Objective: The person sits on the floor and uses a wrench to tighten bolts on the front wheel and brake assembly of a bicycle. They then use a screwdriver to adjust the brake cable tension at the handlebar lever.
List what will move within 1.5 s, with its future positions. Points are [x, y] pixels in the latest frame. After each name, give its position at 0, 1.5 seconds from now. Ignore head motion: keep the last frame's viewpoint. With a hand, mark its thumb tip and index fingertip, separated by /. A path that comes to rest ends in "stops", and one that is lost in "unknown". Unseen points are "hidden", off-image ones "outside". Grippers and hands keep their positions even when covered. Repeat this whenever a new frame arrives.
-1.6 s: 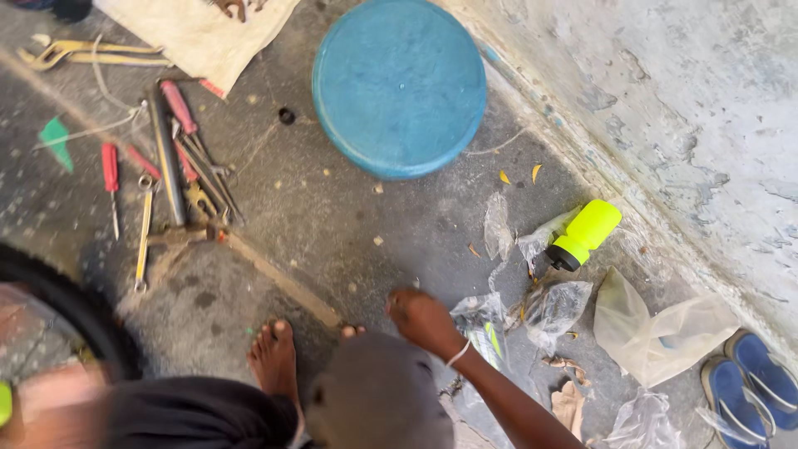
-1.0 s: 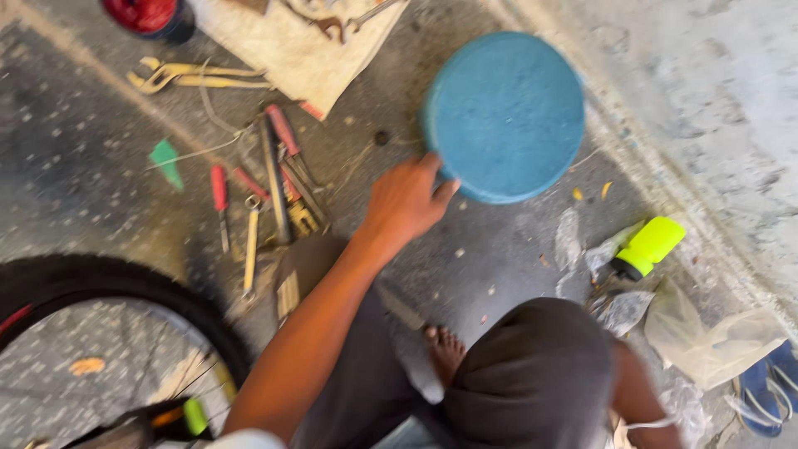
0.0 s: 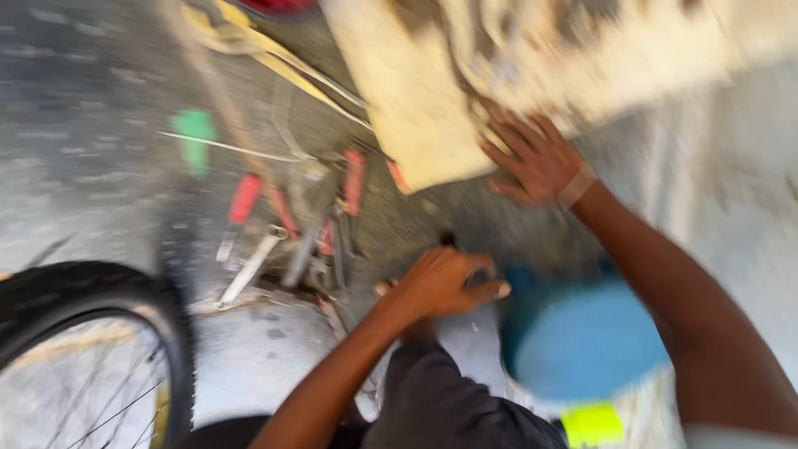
left hand: [504, 284]/[490, 270] outside

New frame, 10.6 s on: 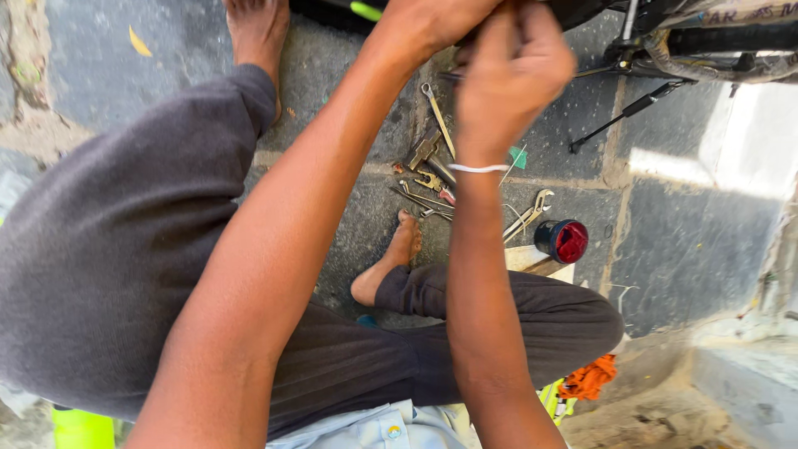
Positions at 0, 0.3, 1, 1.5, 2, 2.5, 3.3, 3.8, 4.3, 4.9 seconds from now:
L-shaped metal Allen key: hidden [487, 69] [460, 55] [452, 73] [509, 52] [583, 24] outside outside [565, 3] outside
right hand: outside/[484, 23] outside/[484, 13] outside/[480, 6] [486, 6]/[473, 25] [461, 112]/[460, 104] [584, 72]/[551, 66] outside/[562, 11] outside/[554, 2] outside outside

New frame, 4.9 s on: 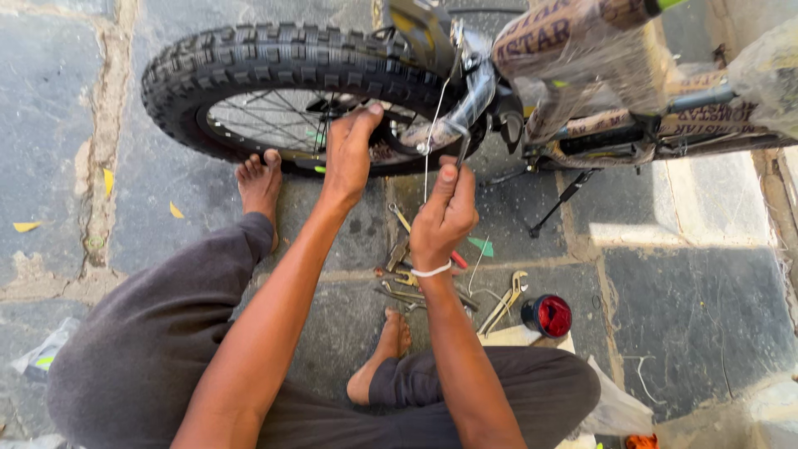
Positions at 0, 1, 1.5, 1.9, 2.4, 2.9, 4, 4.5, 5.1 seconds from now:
L-shaped metal Allen key: [463, 150] [444, 163] [465, 147] [450, 157] [432, 161] [407, 279] [386, 233] [393, 170] [388, 177]
left hand: [374, 107]/[378, 132] [380, 108]/[381, 131] [370, 103]/[373, 128] [366, 101]/[376, 124] [365, 114]/[368, 130] [398, 164]/[394, 125] [412, 148]/[389, 129] [387, 122]/[380, 135] [391, 124]/[384, 140]
right hand: [428, 162]/[425, 159] [416, 177]/[412, 175] [414, 160]/[408, 169] [431, 176]/[421, 176] [415, 169]/[411, 176] [397, 278]/[397, 269] [376, 246]/[370, 243] [390, 169]/[375, 176] [394, 163]/[377, 169]

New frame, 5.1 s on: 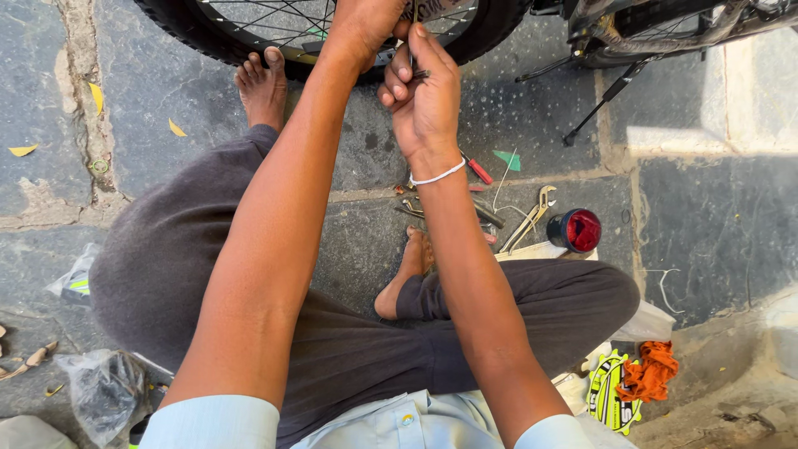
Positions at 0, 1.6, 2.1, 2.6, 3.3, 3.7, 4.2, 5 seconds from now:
L-shaped metal Allen key: [414, 50] [416, 50] [426, 16] [410, 76] [408, 76] [400, 73] [405, 70] [412, 66]
left hand: outside/[403, 11] outside/[420, 20] outside/[423, 19] unknown
right hand: [421, 30]/[401, 38] [428, 24]/[408, 41] [420, 21]/[407, 40] [421, 25]/[410, 23] [421, 21]/[406, 26] [414, 17]/[402, 27] [411, 10]/[404, 23] [432, 7]/[407, 26]

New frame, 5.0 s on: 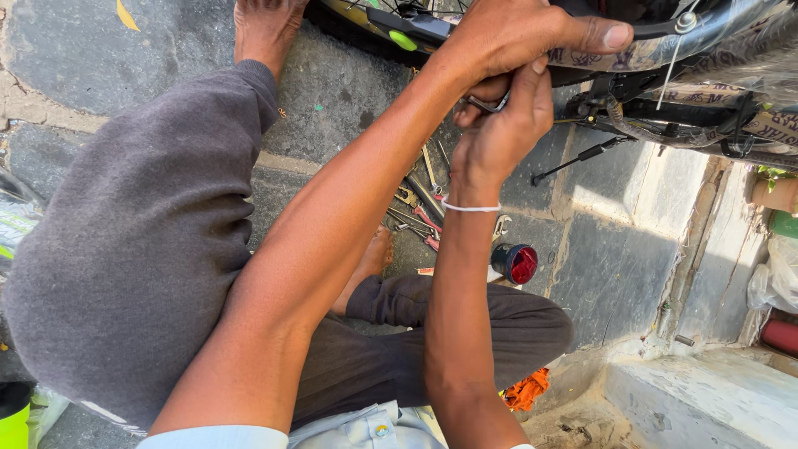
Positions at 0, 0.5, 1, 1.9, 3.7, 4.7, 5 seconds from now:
L-shaped metal Allen key: [496, 100] [516, 88] [509, 76] hidden [522, 83] [546, 52] [548, 52]
left hand: [618, 49]/[588, 9] [613, 42]/[579, 32] [591, 42]/[559, 37] [597, 38]/[548, 51] [483, 18]/[469, 34] [525, 23]/[497, 52] [527, 19]/[495, 56]
right hand: [546, 57]/[507, 59] [558, 75]/[508, 76] [512, 92]/[479, 103] [548, 53]/[515, 71] [533, 77]/[502, 79] [544, 67]/[504, 81] [543, 67]/[503, 77]

